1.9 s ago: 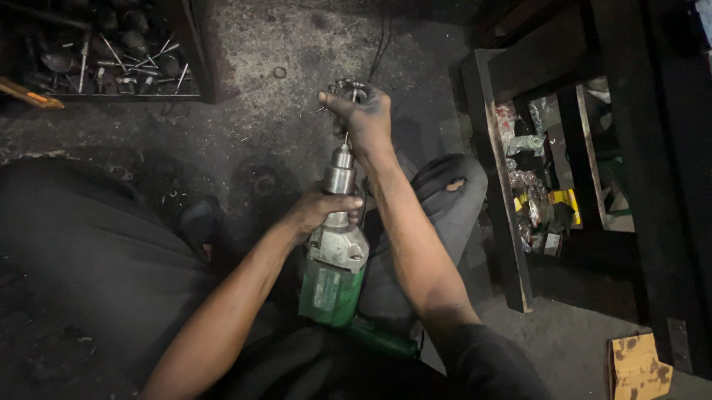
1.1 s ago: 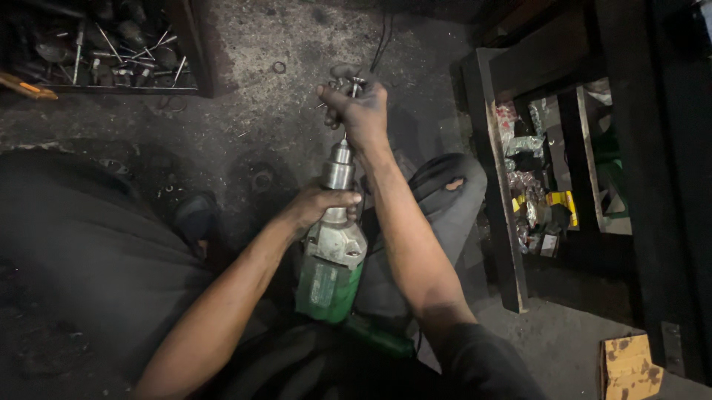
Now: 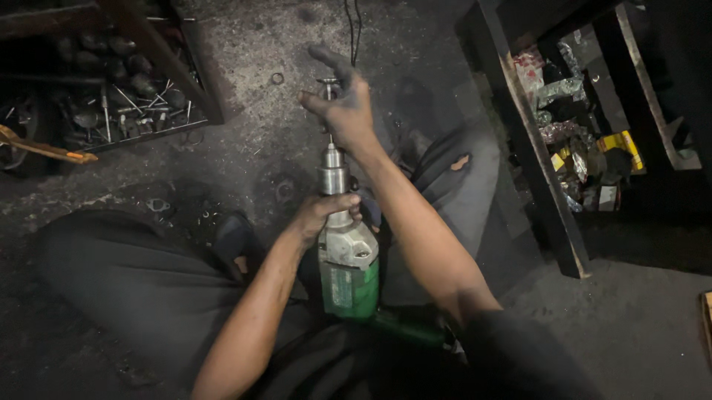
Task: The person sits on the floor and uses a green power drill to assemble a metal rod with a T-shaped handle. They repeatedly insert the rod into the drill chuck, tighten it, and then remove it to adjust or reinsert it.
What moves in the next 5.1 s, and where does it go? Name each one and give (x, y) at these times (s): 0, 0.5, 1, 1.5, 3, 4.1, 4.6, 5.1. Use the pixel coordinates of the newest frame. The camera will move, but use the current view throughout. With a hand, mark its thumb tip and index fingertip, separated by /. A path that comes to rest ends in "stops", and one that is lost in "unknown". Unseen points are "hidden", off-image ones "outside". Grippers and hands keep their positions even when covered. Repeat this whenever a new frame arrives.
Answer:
metal rod with T-shaped head (engine valve): (329, 106) (324, 104) (333, 102) (335, 106) (329, 115) (337, 118) (334, 116) (328, 119)
right hand: (298, 98)/(310, 48) (289, 99)/(298, 47) (290, 97)/(300, 47) (294, 102)/(303, 52) (313, 98)/(309, 94) (316, 89)/(312, 92) (317, 90)/(314, 94) (313, 94)/(310, 96)

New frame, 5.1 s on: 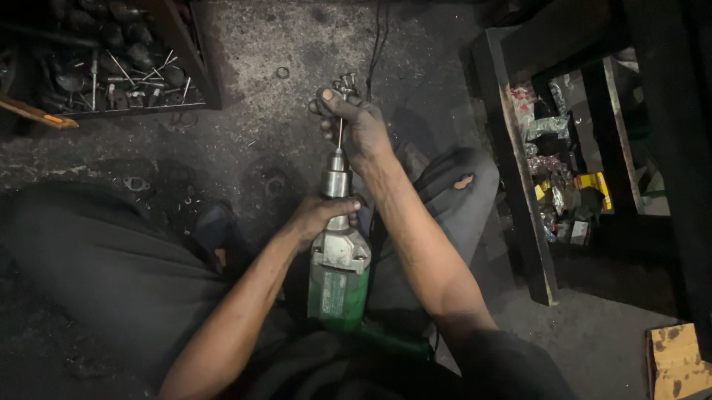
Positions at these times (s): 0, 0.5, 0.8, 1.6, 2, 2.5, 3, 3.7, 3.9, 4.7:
metal rod with T-shaped head (engine valve): (340, 122) (341, 124) (339, 124) (338, 123) (337, 123) (342, 123) (342, 123) (343, 121) (344, 123) (325, 120)
right hand: (329, 96)/(325, 97) (325, 96)/(322, 101) (323, 98)/(319, 99) (324, 100)/(320, 101) (324, 99)/(322, 100) (329, 99)/(325, 100) (323, 90)/(320, 90) (328, 93)/(324, 93) (325, 87)/(323, 85) (361, 77)/(344, 73)

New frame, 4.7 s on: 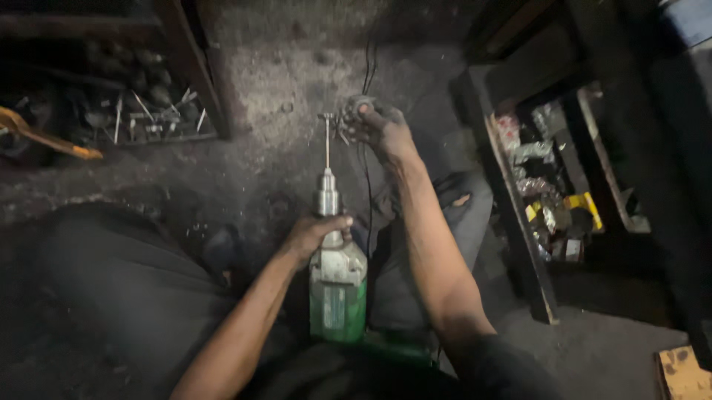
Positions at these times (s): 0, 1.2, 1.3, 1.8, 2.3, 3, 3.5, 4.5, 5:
green power drill: (338, 272) (330, 318) (329, 313) (308, 281) (306, 260) (327, 284) stops
metal rod with T-shaped head (engine valve): (327, 141) (255, 240) (273, 228) (233, 191) (212, 186) (299, 156) (296, 156) (286, 155) (289, 156)
small green-backed sandpaper piece: hidden (309, 223) (309, 223) (309, 223) (317, 212) (267, 142) (294, 152) (288, 168) (287, 168)
left hand: (348, 221)/(348, 220) (347, 306)/(345, 283) (346, 304)/(346, 280) (297, 275)/(297, 250) (291, 258)/(290, 233) (326, 232)/(327, 224) (328, 229)/(335, 230) (325, 231)/(333, 229) (326, 234)/(335, 227)
right hand: (360, 103)/(344, 99) (238, 191)/(218, 140) (252, 190)/(249, 160) (329, 177)/(332, 177) (316, 226)/(318, 218) (313, 135)/(282, 140) (300, 138)/(288, 141) (283, 149)/(278, 154) (284, 152)/(279, 162)

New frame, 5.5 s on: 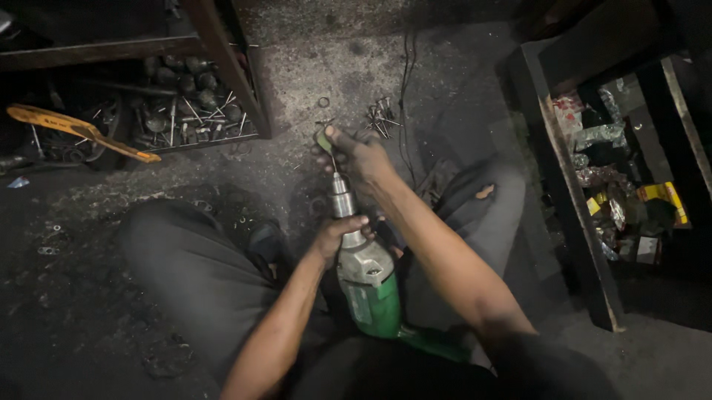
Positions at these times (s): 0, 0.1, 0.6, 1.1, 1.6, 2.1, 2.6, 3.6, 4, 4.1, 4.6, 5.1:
small green-backed sandpaper piece: (324, 140) (328, 145) (344, 148) (356, 140) (352, 139) (341, 138) (312, 159) (328, 155) (318, 153) (317, 151) (271, 168) (223, 194)
right hand: (331, 130)/(321, 137) (331, 129)/(322, 135) (321, 128)/(321, 132) (332, 129)/(321, 131) (338, 133)/(331, 130) (336, 129)/(324, 133) (347, 128)/(335, 133) (341, 125)/(333, 129) (345, 122)/(338, 117) (343, 121)/(337, 115) (345, 120)/(333, 109) (340, 119)/(337, 116)

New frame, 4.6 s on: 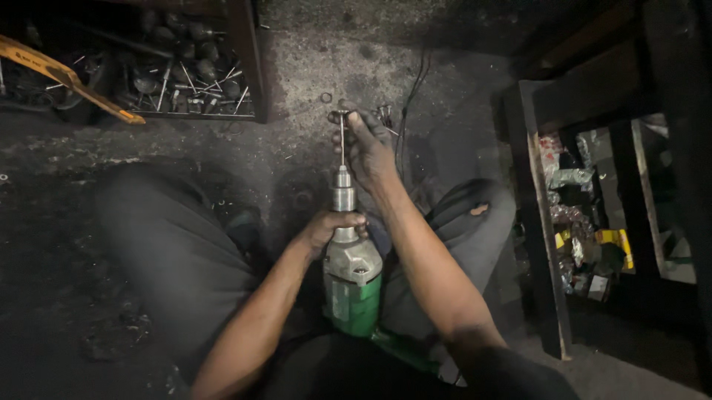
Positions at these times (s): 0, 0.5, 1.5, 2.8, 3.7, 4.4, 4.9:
green power drill: (353, 270) (352, 273) (348, 271) (348, 325) (351, 286) (329, 258) (340, 268)
metal rod with T-shaped head (engine valve): (343, 139) (342, 141) (339, 139) (308, 235) (325, 159) hidden hidden
left hand: (359, 219)/(363, 219) (359, 220)/(363, 220) (359, 219)/(361, 216) (363, 315)/(364, 296) (353, 258)/(358, 236) (347, 240)/(352, 230) (359, 247)/(363, 244)
right hand: (355, 117)/(344, 105) (351, 115)/(347, 112) (348, 108)/(340, 113) (288, 246)/(324, 204) (286, 138)/(301, 119) (285, 137)/(301, 98) (310, 152)/(322, 108)

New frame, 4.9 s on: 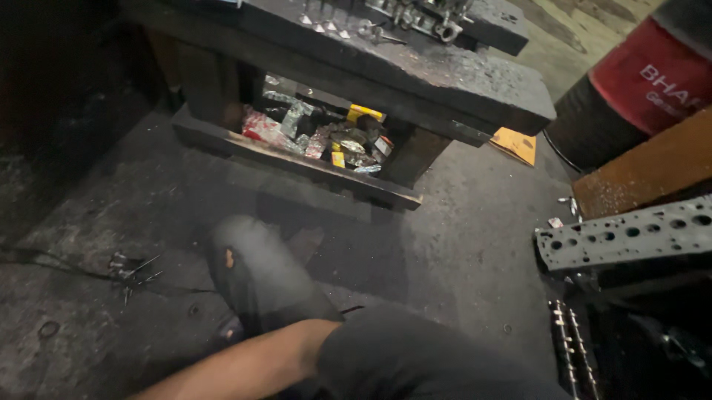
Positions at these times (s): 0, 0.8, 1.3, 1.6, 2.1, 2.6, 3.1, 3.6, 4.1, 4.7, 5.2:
green power drill: outside outside (244, 389) (245, 385) (248, 383) (243, 391) (242, 392) (234, 395) outside outside outside
metal rod with T-shaped head (engine valve): hidden (96, 362) (50, 390) (61, 379) (70, 374) (62, 382) (55, 385) (50, 395) outside outside outside
small green-backed sandpaper piece: hidden hidden (74, 379) (44, 395) (45, 378) outside (65, 388) hidden hidden hidden hidden
left hand: (233, 356)/(237, 345) (215, 373)/(211, 355) (184, 368)/(194, 359) (188, 365)/(200, 356) (192, 360)/(204, 354) (186, 364)/(189, 358) (182, 369)/(188, 362) (163, 376)/(172, 371) outside outside outside
right hand: outside (52, 341)/(60, 348) (45, 344)/(38, 385) (27, 381)/(27, 386) (22, 381)/(34, 381) (28, 387)/(36, 392) (56, 388)/(54, 393) (127, 364)/(79, 340) (287, 365)/outside (231, 349)/(201, 358) (231, 384)/(208, 386)

